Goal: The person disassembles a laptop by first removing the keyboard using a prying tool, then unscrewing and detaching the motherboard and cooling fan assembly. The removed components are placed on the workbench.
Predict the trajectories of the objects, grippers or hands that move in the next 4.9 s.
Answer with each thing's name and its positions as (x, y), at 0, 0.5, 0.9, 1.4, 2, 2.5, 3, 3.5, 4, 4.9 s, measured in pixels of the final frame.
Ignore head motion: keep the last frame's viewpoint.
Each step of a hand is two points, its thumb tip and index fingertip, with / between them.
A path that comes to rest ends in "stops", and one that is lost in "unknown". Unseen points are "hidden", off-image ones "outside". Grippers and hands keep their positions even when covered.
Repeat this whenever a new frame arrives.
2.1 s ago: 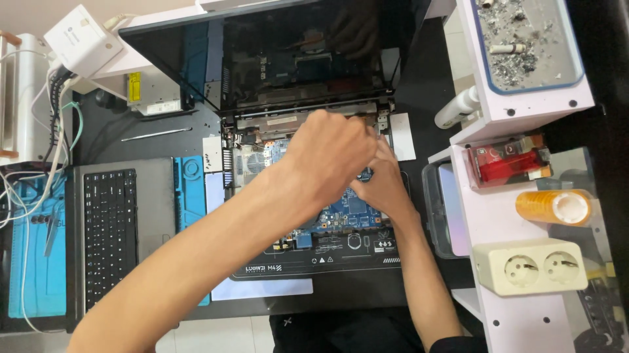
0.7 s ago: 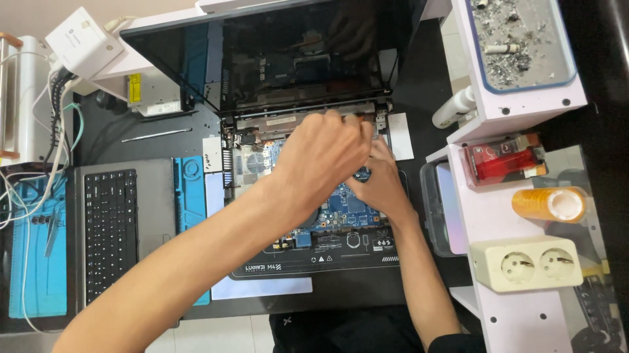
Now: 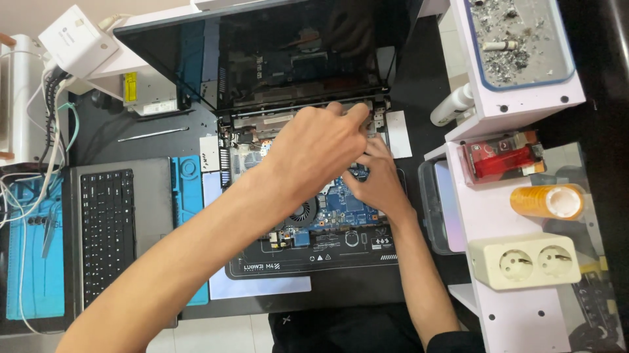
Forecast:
left hand: (330, 147)/(336, 133) (324, 149)/(337, 127) (328, 151)/(339, 128) (318, 153)/(314, 146) (288, 160)/(286, 156) (288, 159)/(290, 149) (290, 157)/(286, 161) (293, 160)/(288, 165) (293, 145)/(295, 139) (305, 150)/(301, 140)

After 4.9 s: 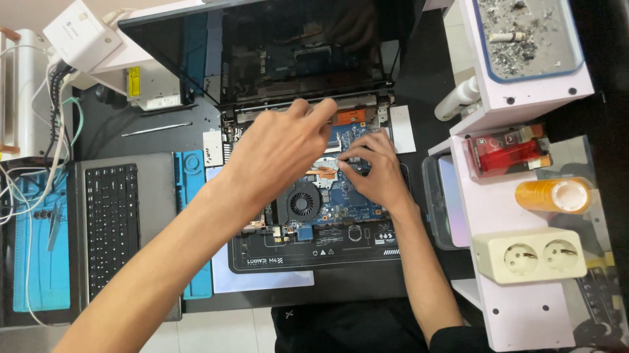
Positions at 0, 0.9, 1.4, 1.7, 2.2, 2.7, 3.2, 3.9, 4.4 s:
black-handled screwdriver: hidden hidden hidden hidden hidden (213, 181) (197, 234) (209, 233) (209, 233)
cooling fan with copper heat pipe: (304, 194) (304, 194) (304, 194) (304, 194) (304, 194) (304, 194) (279, 200) (282, 192) (289, 193)
left hand: (307, 142)/(303, 132) (287, 142)/(285, 137) (278, 144)/(278, 142) (290, 144)/(279, 142) (286, 157)/(266, 151) (210, 187)/(198, 195) (198, 249)/(194, 249) (215, 237)/(202, 239) (276, 206)/(267, 188)
right hand: (341, 164)/(343, 158) (340, 165)/(342, 158) (341, 164)/(343, 158) (340, 165)/(342, 158) (341, 166)/(342, 158) (341, 165)/(343, 161) (344, 162)/(345, 159) (350, 166)/(351, 154) (359, 163)/(359, 153)

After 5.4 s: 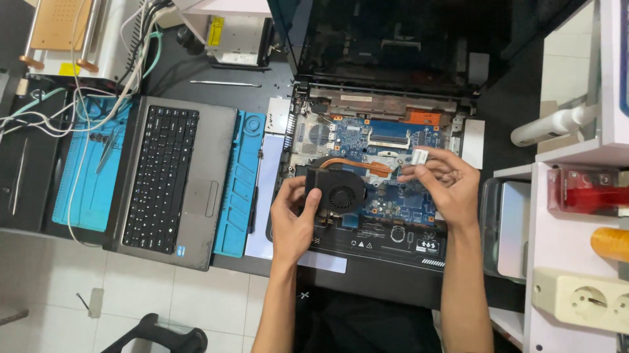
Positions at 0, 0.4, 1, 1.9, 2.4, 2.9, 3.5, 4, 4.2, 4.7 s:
cooling fan with copper heat pipe: (348, 182) (300, 183) (211, 197) (180, 198) stops
blue laptop motherboard: (383, 178) (383, 178) (383, 178) (383, 178) (395, 174) (398, 174) (400, 177) (400, 178) (400, 176) (396, 174)
left hand: (319, 191)/(313, 181) (271, 198)/(267, 189) (186, 228)/(170, 224) (206, 219)/(190, 205) (348, 197)/(338, 172) (336, 196)/(336, 176) (337, 195)/(336, 177) (333, 195)/(333, 178) (333, 193)/(333, 176) (324, 192)/(324, 176)
right hand: (416, 167)/(416, 148) (360, 170)/(366, 135) (218, 209)/(213, 165) (302, 196)/(298, 178) (433, 204)/(462, 178) (440, 204)/(474, 175) (443, 205)/(473, 176) (448, 206)/(474, 179) (449, 206)/(476, 176) (445, 203)/(474, 172)

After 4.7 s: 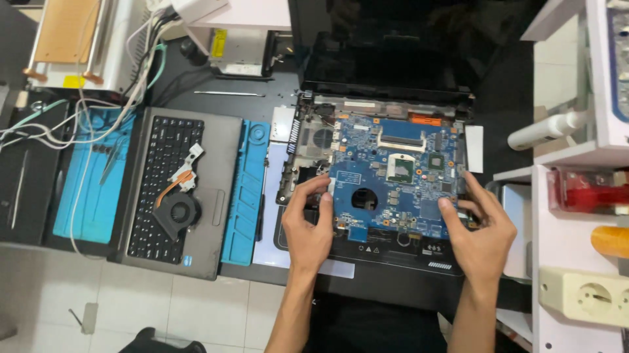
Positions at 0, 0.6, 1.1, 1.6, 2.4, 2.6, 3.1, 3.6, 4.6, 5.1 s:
black-handled screwdriver: (262, 201) (262, 201) (262, 201) (262, 201) (262, 201) (262, 201) (256, 196) (236, 191) hidden hidden
blue laptop motherboard: (395, 176) (337, 170) (185, 192) (163, 198) (165, 179) stops
left hand: (327, 195)/(327, 179) (267, 209)/(265, 196) (175, 255)/(168, 246) (175, 257)/(166, 247) (246, 220)/(240, 209) (295, 211)/(287, 192) (259, 208)/(250, 201) (240, 207)/(237, 198) (450, 116)/(449, 107) (497, 120)/(496, 114)
right hand: (442, 203)/(469, 174) (393, 190)/(417, 150) (232, 167)/(211, 137) (202, 166)/(176, 145) (420, 190)/(425, 165) (426, 205)/(430, 183) (421, 204)/(421, 190) (445, 160)/(457, 163) (447, 163)/(468, 139) (443, 162)/(458, 153)

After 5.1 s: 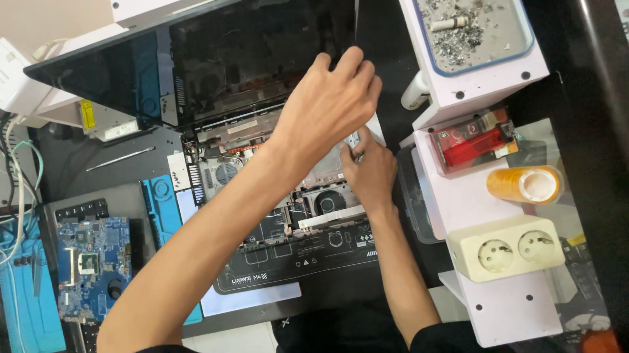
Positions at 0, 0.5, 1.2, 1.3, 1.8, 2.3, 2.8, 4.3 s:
left hand: (347, 99)/(344, 94) (375, 88)/(362, 91) (364, 76)/(357, 84) (367, 76)/(359, 81) (353, 75)/(348, 75) (345, 78)/(340, 76) (348, 75)/(345, 74) (304, 116)/(284, 115)
right hand: (342, 146)/(353, 132) (342, 145)/(350, 134) (343, 148)/(351, 121) (342, 146)/(351, 125) (343, 147)/(351, 117) (343, 148)/(351, 118) (343, 148)/(351, 119) (346, 144)/(350, 141)

